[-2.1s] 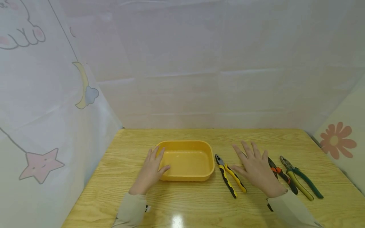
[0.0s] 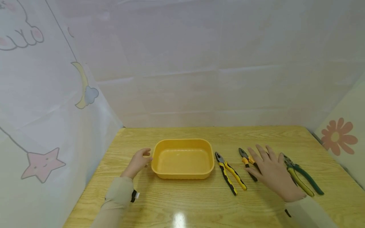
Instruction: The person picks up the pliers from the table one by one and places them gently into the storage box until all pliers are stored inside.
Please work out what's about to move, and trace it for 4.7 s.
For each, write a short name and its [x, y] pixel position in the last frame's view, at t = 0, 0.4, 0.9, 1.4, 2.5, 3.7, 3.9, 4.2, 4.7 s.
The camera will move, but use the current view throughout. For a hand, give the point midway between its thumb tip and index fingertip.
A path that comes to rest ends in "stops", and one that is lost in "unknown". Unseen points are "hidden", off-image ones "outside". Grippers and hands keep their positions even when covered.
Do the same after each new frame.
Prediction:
right hand: [250, 159] [253, 160] [258, 161] [265, 163] [283, 163] [297, 169] [299, 169] stops

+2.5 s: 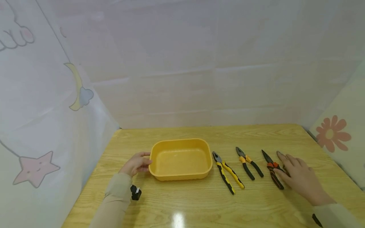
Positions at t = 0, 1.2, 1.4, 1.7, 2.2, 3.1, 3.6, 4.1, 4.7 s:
green and olive handled pliers: [283, 158] [283, 158] [283, 158] [283, 158] [283, 158] [286, 164] [288, 167] [289, 167] [290, 165]
right hand: [280, 162] [294, 167] [295, 167] stops

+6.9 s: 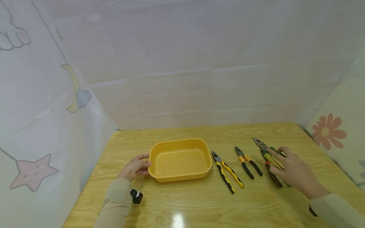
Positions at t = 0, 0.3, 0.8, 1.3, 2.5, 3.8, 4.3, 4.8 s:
green and olive handled pliers: [268, 153] [266, 151] [259, 150] [247, 149] [228, 148] [214, 150] [207, 150] [201, 151]
right hand: [273, 158] [268, 156] [263, 157] [252, 156] [231, 154] [217, 156] [211, 157] [206, 159]

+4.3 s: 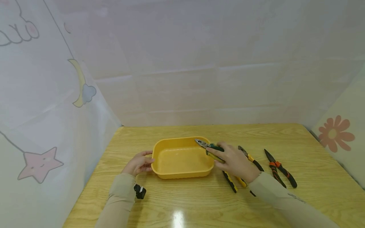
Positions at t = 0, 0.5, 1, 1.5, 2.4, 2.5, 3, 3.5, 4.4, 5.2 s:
green and olive handled pliers: [210, 148] [204, 150] [199, 151] [193, 153] [187, 154] [187, 154] [184, 158] [182, 162] [182, 164] [185, 164]
right hand: [214, 155] [209, 157] [203, 158] [197, 160] [190, 160] [190, 160] [187, 165] [186, 169] [188, 170] [197, 163]

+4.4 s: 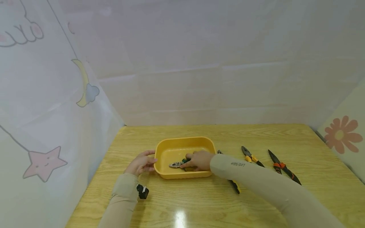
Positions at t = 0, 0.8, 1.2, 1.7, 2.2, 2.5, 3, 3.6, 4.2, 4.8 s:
right hand: [190, 170] [199, 163] [204, 161] [210, 161] [217, 162] [222, 164] [227, 163] [232, 161] [244, 163] [252, 165]

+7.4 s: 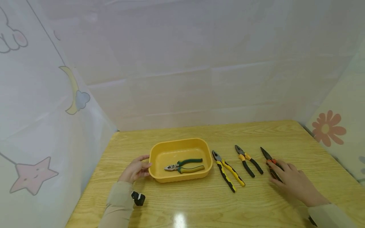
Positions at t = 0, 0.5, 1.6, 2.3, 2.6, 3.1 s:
right hand: [274, 173] [275, 174] [270, 172] [277, 169] [274, 167] [275, 164]

